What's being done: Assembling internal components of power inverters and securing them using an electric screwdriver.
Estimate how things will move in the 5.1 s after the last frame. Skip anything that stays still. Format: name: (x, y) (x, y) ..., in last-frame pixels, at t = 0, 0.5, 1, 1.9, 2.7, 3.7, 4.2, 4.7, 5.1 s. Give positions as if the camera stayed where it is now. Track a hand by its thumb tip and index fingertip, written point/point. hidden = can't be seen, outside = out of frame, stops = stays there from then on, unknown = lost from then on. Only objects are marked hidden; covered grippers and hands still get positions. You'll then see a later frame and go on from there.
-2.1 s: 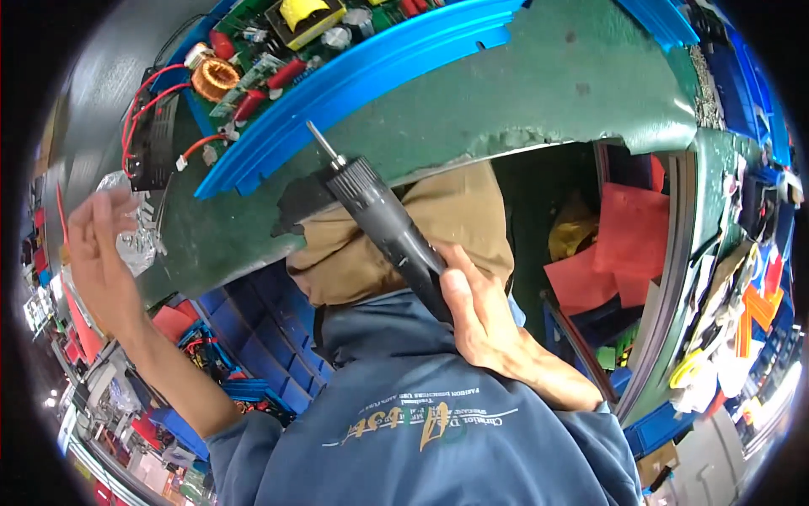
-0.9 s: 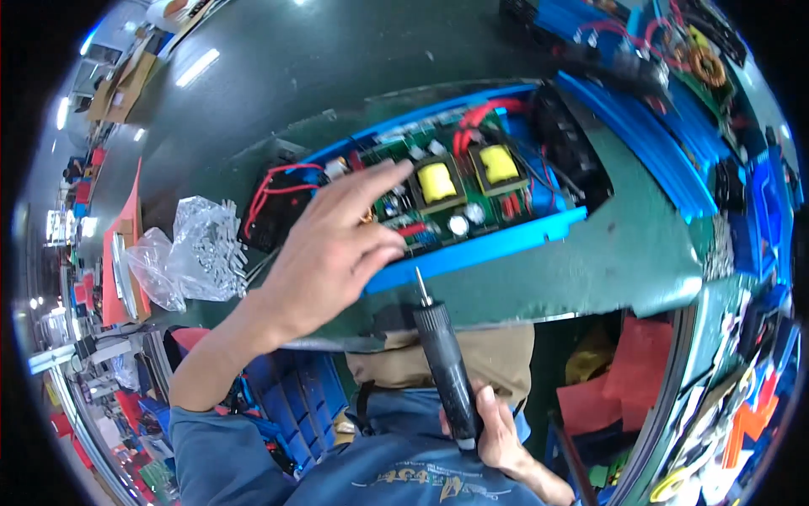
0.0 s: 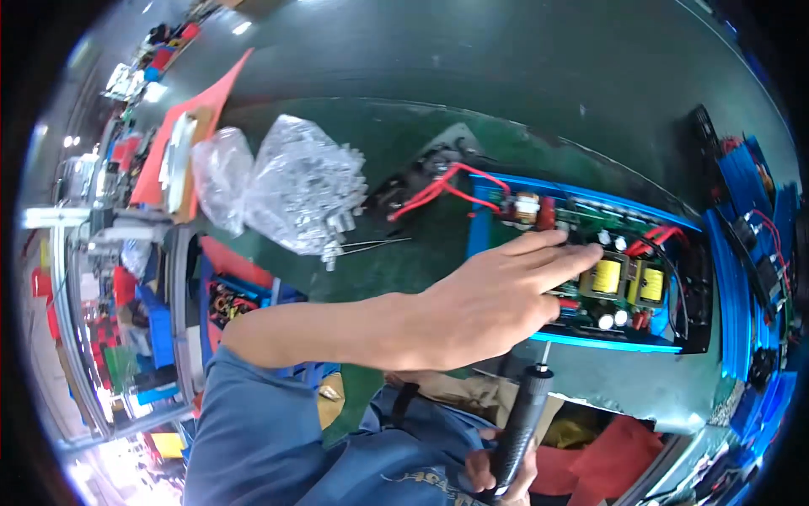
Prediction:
black electric screwdriver: (522, 421) (522, 408) (481, 385) (479, 402) (483, 416) (623, 420) (693, 372) (685, 389) (685, 389)
open blue power inverter: (588, 269) (588, 269) (588, 269) (588, 269) (588, 269) (600, 184) outside outside outside
open blue power inverter: hidden hidden hidden hidden hidden (790, 272) (790, 272) (778, 249) (788, 244)
black socket end panel: hidden hidden hidden hidden hidden (759, 268) (759, 268) (759, 268) (732, 322)
left hand: (533, 322)/(536, 311) (329, 189)/(328, 176) (333, 173)/(333, 161) (491, 297)/(493, 286) (496, 318)/(498, 308) (505, 210)/(496, 186) (496, 24)/outside (539, 260)/(547, 243) (390, 266)/(390, 255)
right hand: (534, 441)/(476, 442) (537, 446)/(505, 425) (503, 433)/(494, 408) (515, 431)/(460, 419) (508, 438)/(458, 417) (585, 450)/(613, 436) (687, 417)/(705, 410) (794, 276)/(784, 291) unknown

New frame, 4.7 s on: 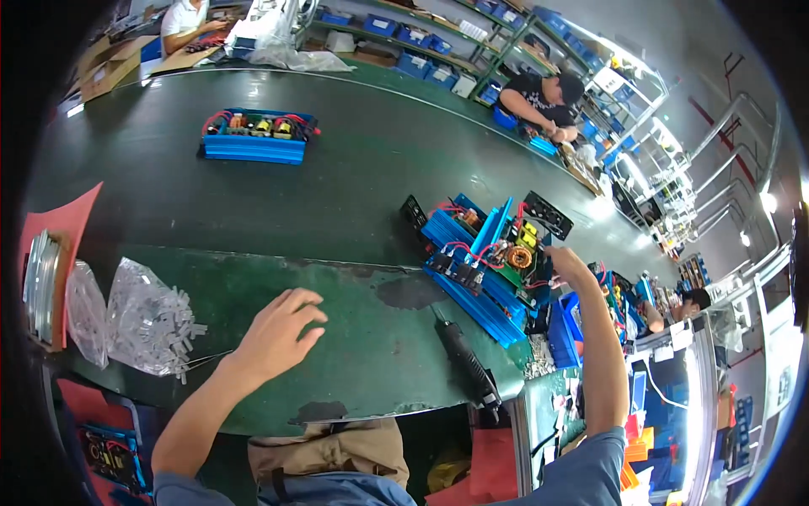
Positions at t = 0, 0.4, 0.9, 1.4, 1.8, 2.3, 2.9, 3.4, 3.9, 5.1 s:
open blue power inverter: (516, 247) (519, 238) (377, 328) (333, 332) (335, 336) (331, 343) (336, 332) stops
metal tweezers: (209, 359) (209, 359) (209, 359) (209, 359) (209, 359) (209, 359) (214, 353) (180, 387) (169, 389) (313, 383)
black twin-fan end panel: (547, 214) (564, 177) (316, 244) (259, 296) (255, 311) stops
black socket end panel: (456, 268) (448, 306) (437, 356) (423, 408) (439, 401) (442, 318) (434, 300) stops
left hand: (313, 334)/(314, 322) (224, 368)/(223, 358) (261, 360)/(251, 335) (271, 383)/(255, 358) (278, 383)/(256, 371) (279, 399)/(256, 387) (206, 364)/(201, 351) (190, 379)/(190, 371) (158, 390)/(174, 377) (324, 394)/(318, 377)
right hand: (541, 251)/(539, 266) (552, 236)/(554, 249) (402, 290)/(394, 272) (359, 291)/(351, 272) (450, 400)/(466, 376) (460, 324)/(449, 316) (404, 375)/(397, 360) (248, 381)/(223, 363) (153, 339)/(152, 336) (371, 398)/(362, 390)

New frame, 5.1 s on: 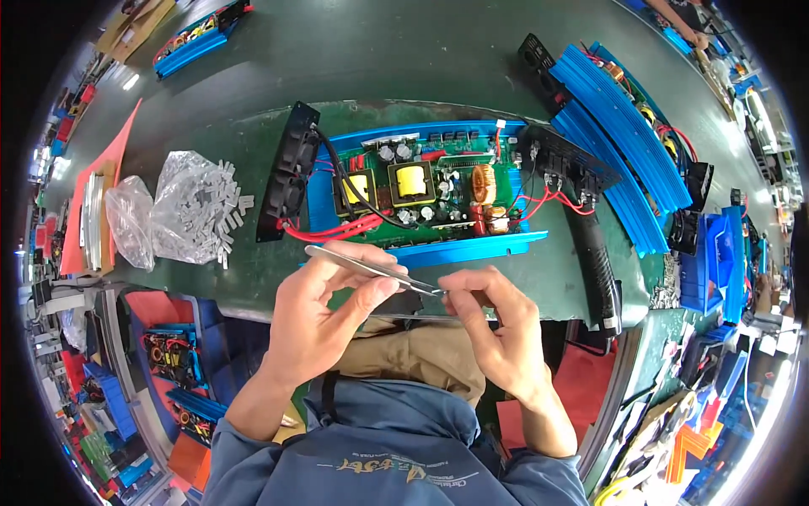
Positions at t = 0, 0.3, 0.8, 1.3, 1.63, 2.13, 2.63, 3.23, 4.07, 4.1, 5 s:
black electric screwdriver: (595, 263) (595, 263) (559, 315) (431, 341) (428, 333) (444, 348) (461, 362) (462, 364) (430, 365) (428, 365) (422, 359)
metal tweezers: (369, 268) (351, 265) (351, 246) (370, 221) (370, 217) (395, 244) (390, 257) (381, 270) (374, 255) (382, 255) (294, 293)
small metal clamp bar: (432, 292) (415, 262) (412, 246) (410, 233) (408, 225) (429, 241) (443, 241) (444, 242) hidden hidden hidden
left hand: (381, 286)/(378, 259) (365, 273)/(360, 262) (369, 247)/(370, 238) (387, 223)/(387, 209) (387, 219)/(387, 205) (404, 249)/(404, 236) (409, 261)/(411, 236) (412, 266)/(416, 239) (373, 250)/(392, 248) (384, 248)/(401, 247) (302, 306)/(285, 285)
right hand: (454, 297)/(444, 283) (554, 288)/(564, 269) (533, 359)/(559, 337) (414, 394)/(436, 363) (416, 385)/(434, 354) (480, 373)/(431, 382) (499, 375)/(436, 392) (499, 374)/(433, 393) (439, 407)/(425, 400) (436, 408)/(424, 400) (433, 406)/(422, 380)

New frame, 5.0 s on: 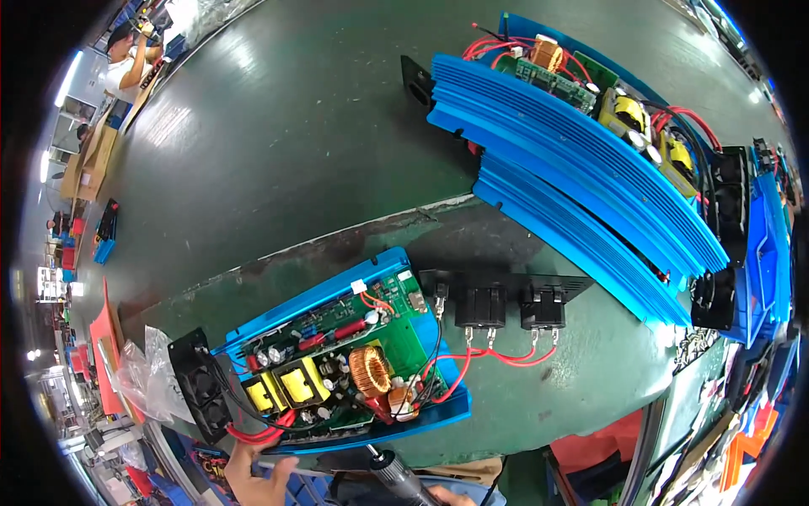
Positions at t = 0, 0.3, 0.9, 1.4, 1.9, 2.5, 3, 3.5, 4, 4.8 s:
black electric screwdriver: (404, 482) (408, 482) (418, 488) (441, 483) (447, 488) (604, 366) (591, 379) stops
metal tweezers: (261, 465) (259, 461) (262, 467) (349, 484) (367, 485) (203, 398) (235, 435) (285, 480) (252, 484) (297, 463)
small metal clamp bar: hidden hidden hidden hidden hidden hidden hidden (298, 496) (322, 493) (374, 482)
left hand: (282, 457)/(263, 442) (285, 453)/(266, 440) (294, 455)/(275, 440) (348, 457)/(333, 432) (352, 452)/(354, 432) (203, 397)/(196, 387) (178, 403)/(172, 389) (274, 469)/(264, 459) (214, 483)/(262, 448) (309, 477)/(303, 455)
right hand: outside/(412, 494) outside/(415, 498) outside/(416, 495) outside/(426, 498) (468, 501)/(433, 500) (592, 417)/(623, 386) unknown

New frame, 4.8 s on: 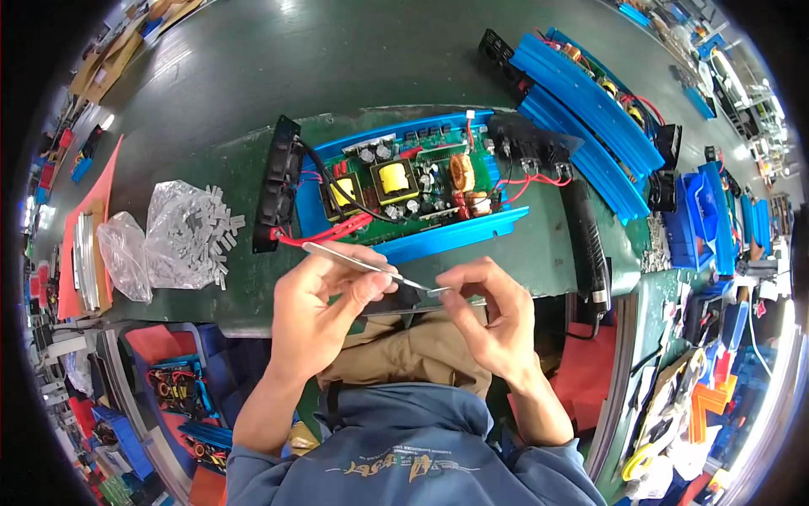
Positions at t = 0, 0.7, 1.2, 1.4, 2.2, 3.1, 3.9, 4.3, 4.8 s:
black electric screwdriver: (588, 244) (586, 228) (454, 332) (406, 330) (422, 344) (411, 354) (431, 355) (435, 363) (454, 359)
metal tweezers: (364, 266) (308, 248) (322, 227) (323, 228) (341, 244) (323, 258) (391, 287) (391, 304) (346, 271)
small metal clamp bar: (437, 291) (377, 239) (374, 227) (371, 230) (393, 235) hidden hidden hidden hidden
left hand: (377, 279)/(371, 259) (316, 250)/(311, 236) (332, 226)/(324, 210) (340, 228)/(331, 213) (358, 246)/(353, 236) (345, 253)/(342, 242) (370, 276)/(381, 242) (367, 278)/(382, 246) (334, 250)/(334, 211)
right hand: (447, 297)/(443, 280) (584, 257)/(609, 239) (445, 386)/(450, 356) (411, 379)/(424, 352) (460, 353)/(413, 372) (437, 374)/(391, 381) (463, 368)/(411, 377) (462, 374)/(421, 385) (479, 367)/(437, 380)

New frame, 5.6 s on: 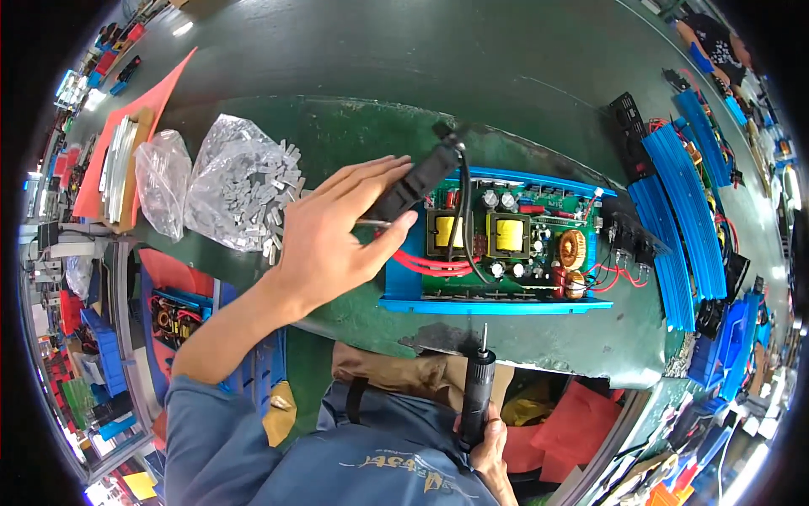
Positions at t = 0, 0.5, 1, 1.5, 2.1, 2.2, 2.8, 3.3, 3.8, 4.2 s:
black electric screwdriver: (477, 392) (474, 392) (478, 391) (473, 387) (472, 385) (471, 384) (436, 375) (429, 368) (422, 379) (430, 398)
metal tweezers: (373, 224) (333, 226) (383, 174) (438, 123) (325, 256) (325, 256) (325, 256) hidden hidden hidden
black twin-fan end panel: (415, 183) (395, 193) (413, 249) (431, 184) (407, 191) stops
left hand: (402, 215)/(402, 169) (371, 230)/(360, 191) (420, 301)/(401, 230) (470, 173)/(439, 131) (313, 229)/(309, 206) (309, 208)/(307, 188) (292, 222)/(292, 209) (384, 255)/(391, 234) (404, 271)/(404, 264) (406, 294)/(416, 285)
right hand: (495, 425)/(464, 401) (493, 422)/(460, 401) (497, 416)/(465, 397) (489, 419)/(461, 400) (490, 418)/(463, 396) (488, 420)/(458, 399) (451, 413)/(447, 388) (448, 407)/(442, 385) (453, 407)/(412, 408) (459, 420)/(412, 413)

